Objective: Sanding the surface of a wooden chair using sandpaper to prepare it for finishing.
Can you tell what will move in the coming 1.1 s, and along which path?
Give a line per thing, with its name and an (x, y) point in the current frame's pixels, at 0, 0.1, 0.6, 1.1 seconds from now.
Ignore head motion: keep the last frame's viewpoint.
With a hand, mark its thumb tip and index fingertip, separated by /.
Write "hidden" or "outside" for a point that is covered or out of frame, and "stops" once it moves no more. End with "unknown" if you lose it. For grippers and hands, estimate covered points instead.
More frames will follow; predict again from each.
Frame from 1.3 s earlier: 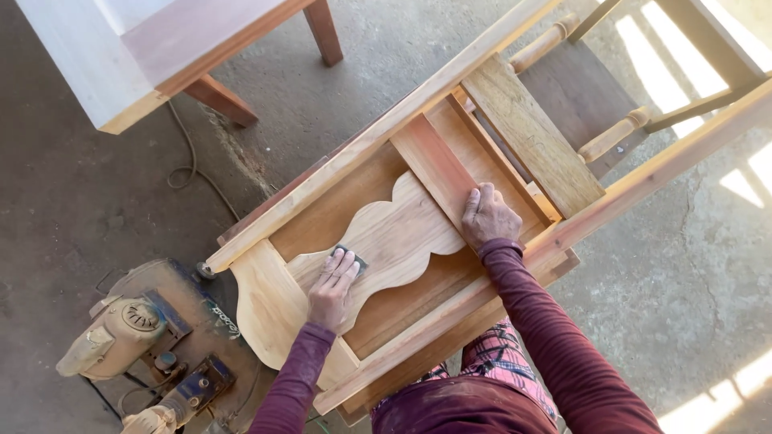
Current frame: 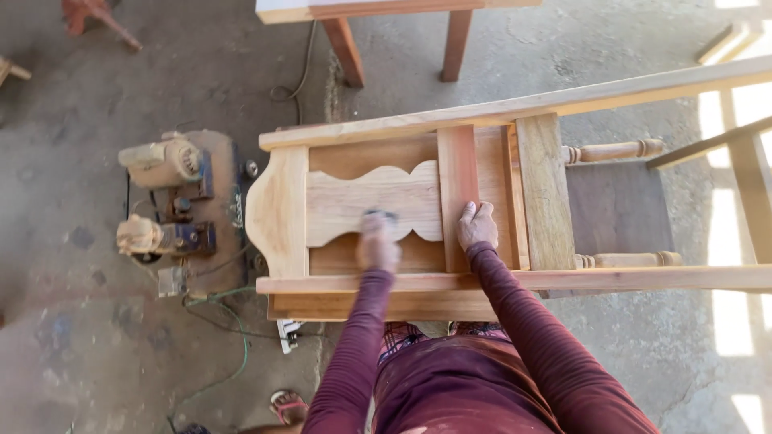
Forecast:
small dark gray sandpaper piece: (380, 218) (405, 221) (409, 228) (331, 237)
left hand: (379, 228)/(375, 215) (400, 235)/(401, 220) (394, 233)/(393, 231) (341, 242)/(334, 233)
right hand: (470, 201)/(479, 204) (469, 203)/(477, 207) (467, 206)/(470, 216) (500, 231)/(513, 209)

